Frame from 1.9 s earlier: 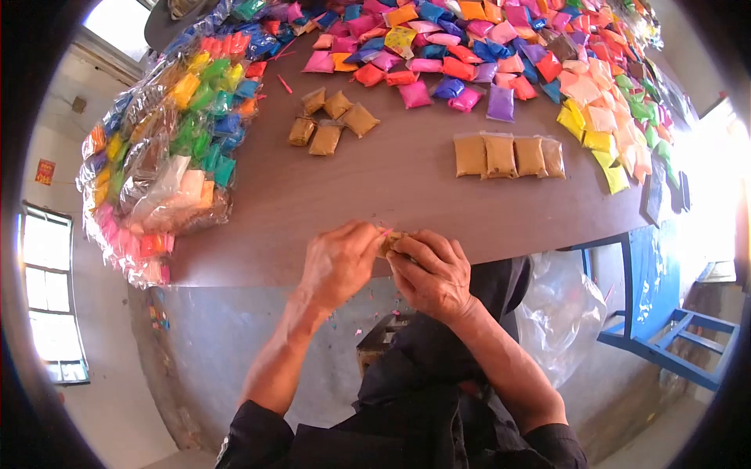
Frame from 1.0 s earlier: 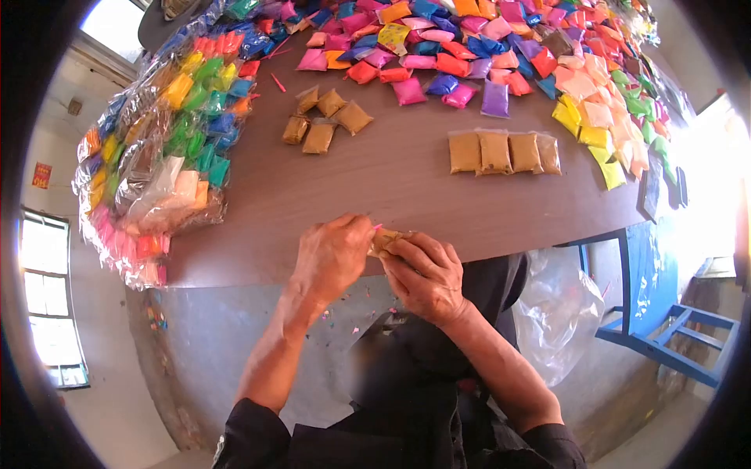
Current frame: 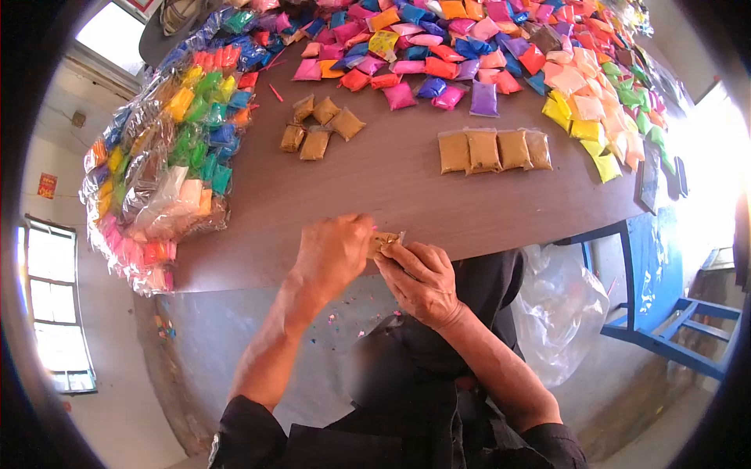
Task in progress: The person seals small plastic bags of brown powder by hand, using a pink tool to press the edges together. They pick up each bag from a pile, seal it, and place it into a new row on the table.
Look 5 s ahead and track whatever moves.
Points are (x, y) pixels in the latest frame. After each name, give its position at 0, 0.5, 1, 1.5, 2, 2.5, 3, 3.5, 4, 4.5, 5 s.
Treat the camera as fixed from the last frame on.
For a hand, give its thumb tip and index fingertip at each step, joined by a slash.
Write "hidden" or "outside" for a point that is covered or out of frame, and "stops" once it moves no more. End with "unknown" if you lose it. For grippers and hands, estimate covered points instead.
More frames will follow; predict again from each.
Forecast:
small plastic bag of brown powder: (384, 244) (380, 244) (379, 244) (383, 251) (380, 259) (468, 236) (459, 235) (440, 234) (438, 237) (437, 242) (431, 236)
pink stick tool: (366, 224) (358, 220) (351, 229) (345, 237) (364, 237) (383, 244) (374, 225) (343, 225) (352, 237) (417, 247) (425, 228)
left hand: (367, 231)/(359, 236) (352, 225)/(346, 230) (350, 221)/(340, 227) (337, 246)/(337, 245) (361, 250)/(360, 246) (376, 254)/(374, 243) (369, 235)/(367, 228) (339, 233)/(338, 232) (346, 251)/(343, 243) (410, 260)/(410, 251) (413, 252)/(421, 237)
right hand: (388, 269)/(380, 259) (391, 275)/(380, 257) (389, 270)/(381, 261) (395, 271)/(387, 262) (380, 278)/(383, 252) (475, 243)/(476, 231) (467, 245)/(478, 219) (447, 246)/(453, 226) (445, 250)/(452, 230) (439, 254)/(450, 232) (439, 251)/(438, 231)

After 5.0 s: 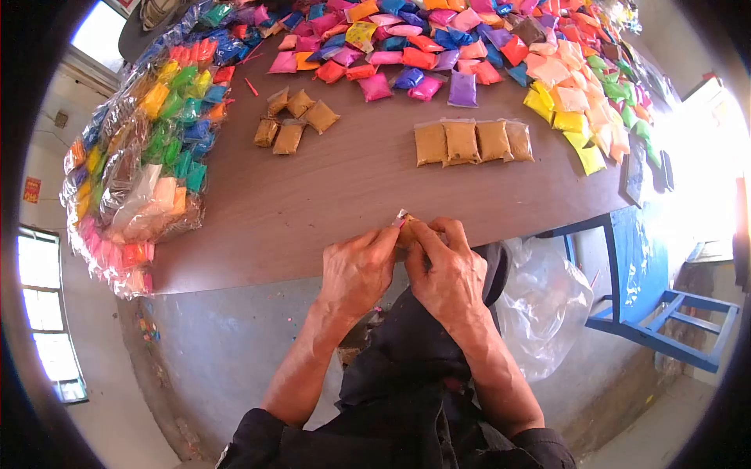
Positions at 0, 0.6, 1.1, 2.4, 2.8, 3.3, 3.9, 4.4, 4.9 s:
small plastic bag of brown powder: (406, 231) (412, 224) (406, 233) (406, 235) (405, 236) (410, 237) (409, 238) (434, 227) (430, 225)
pink stick tool: (400, 223) (405, 220) (390, 215) (385, 237) (368, 230) (405, 228) (400, 217) (379, 208) (364, 236)
left hand: (388, 247)/(396, 232) (395, 243)/(399, 230) (381, 235)/(378, 238) (376, 251)/(372, 250) (362, 243)/(354, 252) (399, 236)/(391, 241) (392, 226)/(387, 227) (369, 216)/(365, 219) (350, 241)/(346, 248)
right hand: (415, 246)/(413, 225) (414, 251)/(414, 219) (414, 252)/(418, 230) (413, 252)/(417, 232) (413, 250)/(418, 232) (412, 252)/(418, 230) (413, 255)/(419, 231) (436, 242)/(449, 220) (439, 236)/(450, 220)

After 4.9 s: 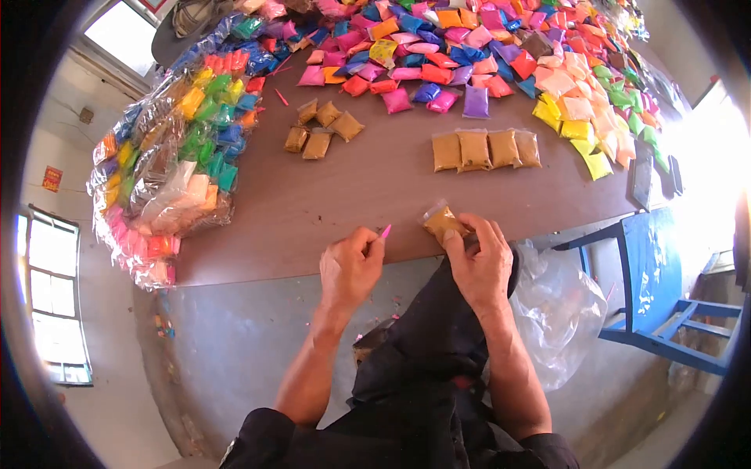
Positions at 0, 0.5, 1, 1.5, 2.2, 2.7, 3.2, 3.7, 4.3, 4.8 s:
small plastic bag of brown powder: (445, 224) (442, 223) (443, 222) (443, 223) (442, 224) (441, 224) (435, 227) (342, 171) (306, 214) (271, 308)
pink stick tool: (385, 233) (378, 219) (349, 197) (292, 206) (296, 219) (293, 198) (248, 224) stops
left hand: (372, 237)/(368, 244) (369, 224)/(365, 230) (343, 201)/(338, 204) (286, 211)/(285, 213) (288, 225)/(286, 222) (287, 206)/(285, 202) (249, 231)/(247, 227) (245, 233)/(243, 231) stops
right hand: (453, 233)/(463, 219) (453, 234)/(462, 218) (453, 233)/(462, 219) (454, 233)/(461, 218) (454, 233)/(460, 218) (452, 233)/(459, 216) (440, 239)/(447, 217) (349, 178)/(345, 164) (317, 224)/(314, 212) (288, 319)/(275, 307)

